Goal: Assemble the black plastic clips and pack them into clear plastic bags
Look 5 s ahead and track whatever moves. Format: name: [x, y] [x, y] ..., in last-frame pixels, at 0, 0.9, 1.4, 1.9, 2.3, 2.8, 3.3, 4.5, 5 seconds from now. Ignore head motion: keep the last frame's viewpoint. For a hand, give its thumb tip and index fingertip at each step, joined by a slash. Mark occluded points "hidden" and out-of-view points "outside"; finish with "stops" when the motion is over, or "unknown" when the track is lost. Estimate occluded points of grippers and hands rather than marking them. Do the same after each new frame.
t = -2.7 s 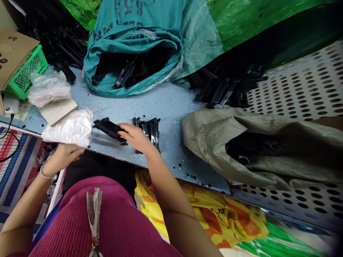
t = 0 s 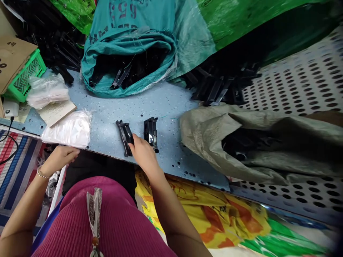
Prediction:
black plastic clip: [125, 137] [91, 128] [85, 135] [58, 170] hidden hidden hidden hidden hidden
black plastic clip: [151, 133] [151, 133] [151, 133] [151, 133] [129, 135] [100, 118] [81, 137] hidden hidden
small clear plastic bag: hidden [63, 133] [83, 128] [55, 170] hidden hidden hidden hidden hidden
small clear plastic bag: hidden hidden hidden hidden hidden [64, 132] [54, 130] hidden hidden
left hand: [77, 152]/[77, 154] [64, 127]/[73, 125] [80, 155]/[91, 145] [59, 172]/[66, 166] [76, 153]/[77, 155] [76, 129]/[71, 129] [65, 130]/[70, 115] [49, 175]/[47, 175] unknown
right hand: [131, 143]/[131, 135] [91, 136]/[88, 137] [88, 142]/[87, 142] [144, 133]/[133, 127] [138, 139]/[134, 137] [98, 129]/[94, 130] [86, 144]/[82, 147] [85, 160]/[84, 159] [89, 159]/[88, 158]

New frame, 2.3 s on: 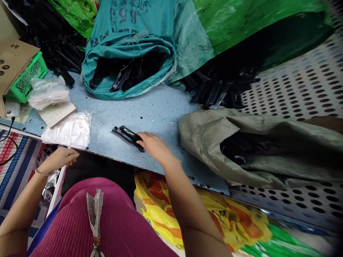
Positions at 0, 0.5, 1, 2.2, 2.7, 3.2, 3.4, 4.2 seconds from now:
black plastic clip: [129, 137] [100, 119] [82, 138] hidden hidden hidden hidden hidden
small clear plastic bag: hidden [64, 133] [54, 131] hidden hidden hidden hidden hidden
left hand: [76, 154]/[77, 156] [76, 130]/[71, 130] [66, 130]/[71, 116] [49, 175]/[47, 176] unknown
right hand: [138, 141]/[134, 139] [97, 130]/[94, 131] [86, 144]/[82, 147] [84, 161]/[83, 159] [88, 159]/[87, 158] [92, 159]/[89, 158] [95, 156]/[93, 155] [126, 115]/[122, 115]

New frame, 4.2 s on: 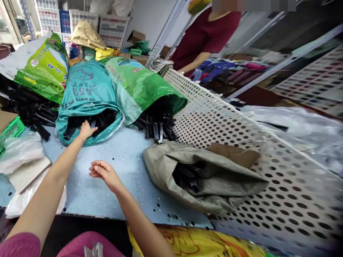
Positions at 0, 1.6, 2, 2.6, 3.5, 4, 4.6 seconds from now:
black plastic clip: hidden [82, 142] [81, 144] [81, 147] [82, 168] [82, 161] [90, 166]
left hand: [95, 129]/[88, 122] [88, 144]/[82, 140] [86, 147]/[81, 141] [87, 148]/[82, 143] [86, 161]/[87, 164] [89, 161]/[85, 157] [95, 159]/[94, 164]

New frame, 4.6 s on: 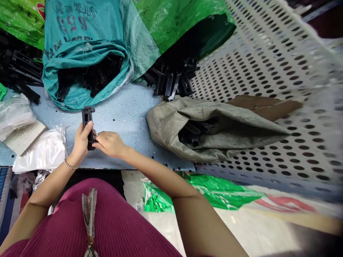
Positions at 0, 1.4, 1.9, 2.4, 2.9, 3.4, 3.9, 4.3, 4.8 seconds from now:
black plastic clip: [88, 128] [99, 143] [97, 143] [99, 147] [103, 148] [94, 140] [103, 141] [106, 146] [106, 146]
black plastic clip: hidden hidden hidden hidden hidden hidden hidden [93, 97] [81, 133]
left hand: [92, 121]/[92, 126] [87, 137]/[86, 131] [87, 132]/[86, 127] [87, 132]/[85, 127] [94, 134]/[92, 127] [96, 137]/[89, 123] [103, 136]/[101, 126] [85, 115]/[88, 111] [87, 120]/[85, 123]

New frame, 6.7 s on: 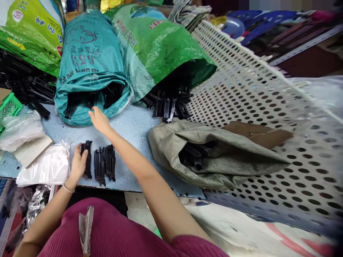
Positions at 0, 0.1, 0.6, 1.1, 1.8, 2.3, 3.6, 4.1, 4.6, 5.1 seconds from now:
black plastic clip: [86, 158] [92, 166] [99, 170] stops
black plastic clip: hidden hidden [80, 138] [81, 143] [88, 163] [87, 171] stops
black plastic clip: hidden hidden hidden hidden hidden [83, 130] [77, 174] [78, 151] [65, 154] [60, 167]
small clear plastic bag: hidden hidden hidden hidden hidden hidden hidden [44, 173] [34, 170] [56, 163]
left hand: [86, 149]/[82, 143] [90, 155]/[87, 147] [85, 131]/[85, 133] [83, 136]/[81, 137] [87, 150]/[84, 140] [87, 128]/[87, 130] [79, 163]/[84, 162] [55, 164]/[53, 167] [42, 168]/[49, 158] [55, 191]/[64, 174]
right hand: [90, 114]/[92, 113] [90, 107]/[93, 104] [94, 143]/[92, 143] [83, 158]/[87, 162] [106, 114]/[104, 107] [89, 146]/[86, 140] [92, 164]/[83, 160] [83, 158]/[82, 160] [63, 168]/[64, 172] [63, 174]/[63, 179]

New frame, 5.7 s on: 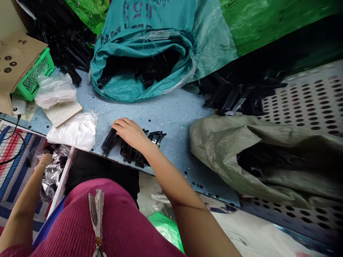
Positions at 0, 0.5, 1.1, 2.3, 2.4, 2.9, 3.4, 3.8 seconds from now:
black plastic clip: [128, 151] [128, 151] [128, 151] [115, 131] [115, 123] [93, 114] [89, 134] [57, 175]
black plastic clip: [111, 140] [106, 122] [94, 133] hidden hidden hidden hidden hidden
small clear plastic bag: hidden [77, 131] [62, 131] hidden hidden hidden hidden hidden
small clear plastic bag: hidden hidden hidden hidden hidden [68, 134] [86, 129] [57, 176]
right hand: [119, 131]/[112, 129] [113, 131]/[111, 128] [95, 144]/[96, 145] [124, 134]/[118, 131] [119, 131]/[114, 129] [95, 124]/[93, 128] [93, 143]/[92, 146] [124, 146]/[112, 142]

